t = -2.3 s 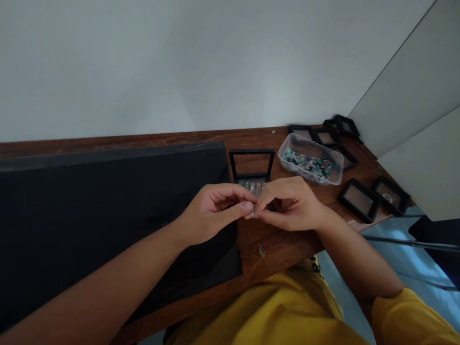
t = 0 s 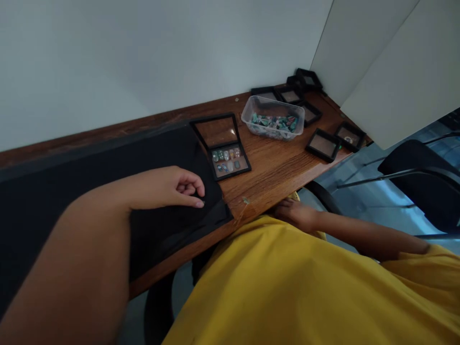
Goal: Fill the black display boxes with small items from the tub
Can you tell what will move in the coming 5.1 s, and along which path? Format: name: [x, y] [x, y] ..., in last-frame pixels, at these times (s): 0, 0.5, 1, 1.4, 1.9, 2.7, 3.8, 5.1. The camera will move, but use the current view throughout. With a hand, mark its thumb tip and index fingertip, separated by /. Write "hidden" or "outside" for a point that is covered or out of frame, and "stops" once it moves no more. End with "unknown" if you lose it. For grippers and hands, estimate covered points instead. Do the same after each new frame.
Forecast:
left hand: [201, 197]/[198, 199] [203, 203]/[196, 199] [202, 204]/[196, 200] [197, 208]/[196, 201] [194, 211]/[197, 206] [205, 199]/[195, 203] [228, 168]/[225, 177] [220, 160]/[221, 167]

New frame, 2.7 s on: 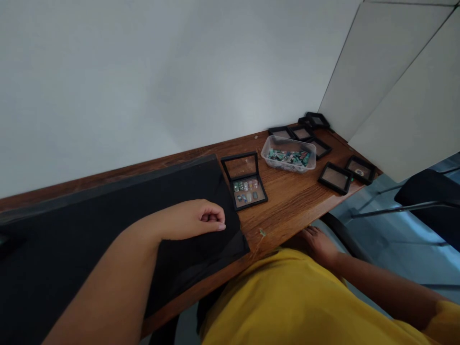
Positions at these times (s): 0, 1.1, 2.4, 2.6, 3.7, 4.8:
left hand: [225, 230]/[215, 233] [250, 201]/[244, 208] [242, 193]/[241, 198] [241, 199]/[239, 197] [237, 201]/[235, 197] [238, 201]/[237, 199]
right hand: [305, 242]/[296, 240] [275, 203]/[274, 190] [256, 188]/[255, 180] [256, 191]/[255, 184] [258, 196]/[257, 188] [259, 193]/[259, 194]

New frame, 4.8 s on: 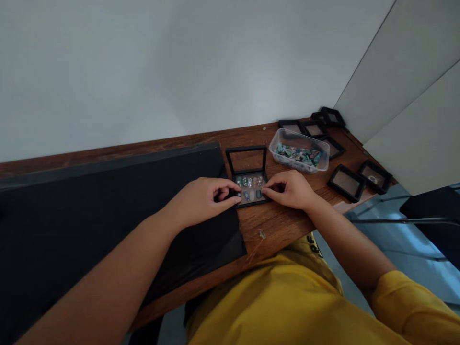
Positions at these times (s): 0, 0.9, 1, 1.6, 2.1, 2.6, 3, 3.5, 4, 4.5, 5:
left hand: [240, 197]/[238, 194] [239, 197]/[238, 193] [239, 197]/[238, 194] [239, 197]/[238, 193] [240, 198]/[240, 194] [240, 198]/[240, 194] [248, 198]/[241, 194] [249, 198]/[242, 194] [247, 198]/[243, 193] [248, 199]/[243, 193] [227, 170]/[219, 170]
right hand: [262, 190]/[263, 192] [264, 187]/[266, 190] [265, 186]/[266, 188] [262, 191]/[265, 194] [262, 191]/[261, 187] [260, 194]/[260, 189] [258, 192]/[260, 188] [262, 193]/[262, 188] [262, 192]/[262, 188] [263, 193]/[262, 188] [264, 153]/[257, 135]

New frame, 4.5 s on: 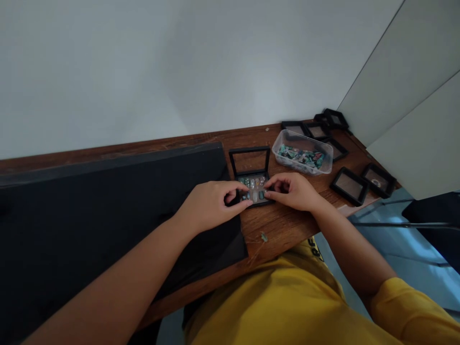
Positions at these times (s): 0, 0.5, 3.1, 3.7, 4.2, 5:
empty black display box: [336, 150] [336, 150] [336, 150] [336, 150] [335, 146] [194, 175]
left hand: [250, 200]/[245, 194] [230, 171]/[222, 171] unknown
right hand: [265, 194]/[264, 190] [268, 155]/[261, 137] [361, 156]/[361, 156] [343, 151]/[342, 144] [330, 158]/[342, 137] [196, 155]/[203, 155]

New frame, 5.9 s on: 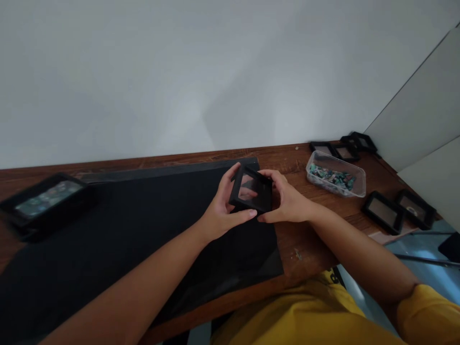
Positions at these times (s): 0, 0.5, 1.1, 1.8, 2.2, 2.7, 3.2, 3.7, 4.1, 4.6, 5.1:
empty black display box: [252, 191] [249, 193] [247, 190] [259, 193] [263, 187] [259, 191] [261, 225] [245, 215] [251, 223] [260, 218] [263, 215]
left hand: [256, 210]/[241, 162] [241, 187]/[235, 170] [248, 192]/[240, 183] [252, 207]/[253, 199] [252, 199]/[253, 193] [248, 194]/[252, 189] [258, 205]/[254, 197] [246, 196]/[252, 198] [245, 195]/[247, 201] [253, 219]/[255, 222] [259, 220]/[256, 224]
right hand: [256, 220]/[256, 175] [255, 218]/[258, 160] [257, 198]/[260, 197] [269, 192]/[271, 180] [269, 186]/[275, 171] [257, 194]/[266, 175] [254, 193]/[256, 193] [244, 259]/[248, 174] [252, 220]/[256, 207] [260, 211]/[257, 192] [263, 208]/[255, 186]

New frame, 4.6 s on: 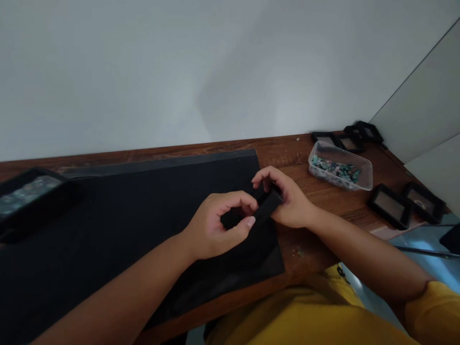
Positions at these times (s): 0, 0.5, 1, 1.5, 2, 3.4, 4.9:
empty black display box: [259, 215] [263, 211] [264, 213] [260, 207] [264, 194] [266, 197] [269, 201]
left hand: [252, 215]/[255, 218] [258, 216]/[255, 220] [260, 226]/[259, 230] [258, 220]/[258, 224] [251, 206]/[254, 211] [255, 199]/[255, 169] [266, 213]/[262, 200]
right hand: [260, 206]/[256, 186] [263, 203]/[254, 179] [256, 210]/[245, 179] [260, 202]/[248, 169] [267, 187]/[257, 158] [279, 174]/[266, 154] [325, 160]/[327, 160]

